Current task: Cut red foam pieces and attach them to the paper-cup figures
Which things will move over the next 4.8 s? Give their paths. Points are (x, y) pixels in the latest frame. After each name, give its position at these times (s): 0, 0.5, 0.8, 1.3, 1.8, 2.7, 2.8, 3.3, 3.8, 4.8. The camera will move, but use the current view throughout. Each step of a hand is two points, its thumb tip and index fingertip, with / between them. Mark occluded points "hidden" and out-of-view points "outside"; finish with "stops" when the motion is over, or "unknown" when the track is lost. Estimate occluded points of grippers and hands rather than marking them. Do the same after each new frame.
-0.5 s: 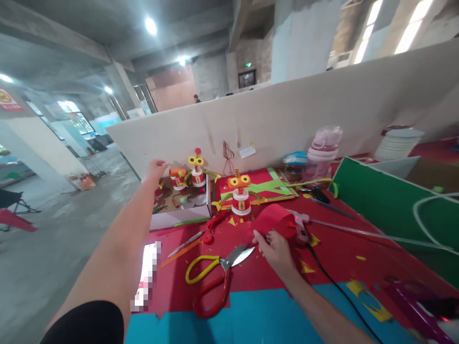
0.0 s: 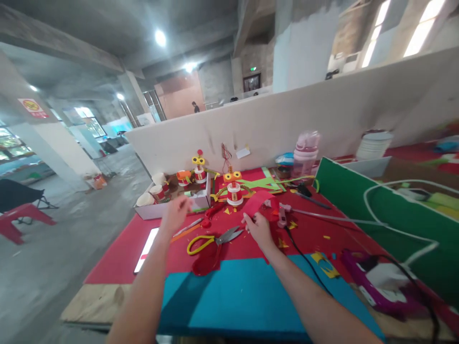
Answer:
scissors with red and yellow handles: (217, 241) (216, 243) (216, 235) (242, 223) (237, 223) stops
red foam sheet: (258, 204) (265, 206) (272, 204) (283, 206) (276, 207) (270, 208) (270, 207) (270, 206) (269, 205) (271, 203)
left hand: (189, 200)/(191, 207) (205, 257)/(215, 241) (209, 249)/(214, 226) (234, 235)/(241, 218) (231, 234)/(235, 220) stops
right hand: (244, 213)/(245, 222) (250, 209)/(252, 216) (257, 205)/(259, 211) (270, 202)/(275, 207) (262, 204)/(265, 208) (257, 207)/(258, 209) (258, 207)/(258, 209) (256, 208)/(257, 212) (255, 208)/(258, 214) (257, 207)/(259, 209)

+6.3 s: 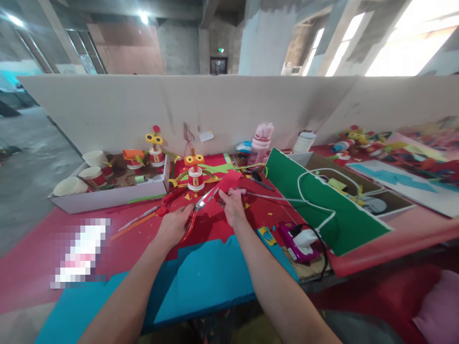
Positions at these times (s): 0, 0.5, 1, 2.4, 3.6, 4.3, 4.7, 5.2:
red foam sheet: (229, 182) (227, 182) (227, 182) (221, 186) (217, 189) stops

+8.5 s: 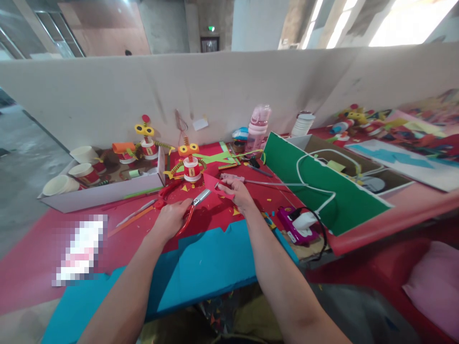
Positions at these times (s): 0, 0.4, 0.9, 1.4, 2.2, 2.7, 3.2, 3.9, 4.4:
scissors with red and yellow handles: (194, 203) (195, 204) (195, 204) (200, 207) (197, 219) (180, 193) (181, 198) stops
red foam sheet: (212, 184) (211, 185) (212, 186) (210, 183) (214, 189) (201, 200) (210, 187) (227, 158) (238, 164)
left hand: (186, 212)/(192, 205) (190, 212)/(194, 207) (191, 213)/(194, 209) (195, 216)/(197, 211) (199, 233)/(209, 217) (186, 205)/(187, 190) (187, 208)/(190, 192) stops
right hand: (217, 186)/(217, 186) (216, 188)/(216, 188) (216, 188)/(215, 189) (222, 182)/(223, 181) (228, 175)/(230, 178) (209, 199)/(208, 197) (214, 192)/(212, 193) (228, 153)/(227, 154) unknown

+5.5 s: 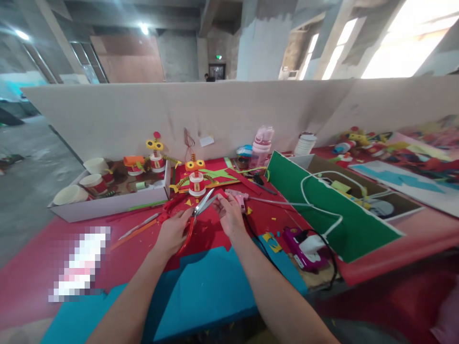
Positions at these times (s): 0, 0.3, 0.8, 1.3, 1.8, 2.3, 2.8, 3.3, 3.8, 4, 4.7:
right hand: (219, 195)/(223, 195) (216, 197)/(220, 195) (214, 197)/(216, 199) (212, 199)/(214, 200) (211, 200)/(213, 201) (211, 200)/(215, 202) (211, 200)/(215, 202) (212, 200)/(215, 201) stops

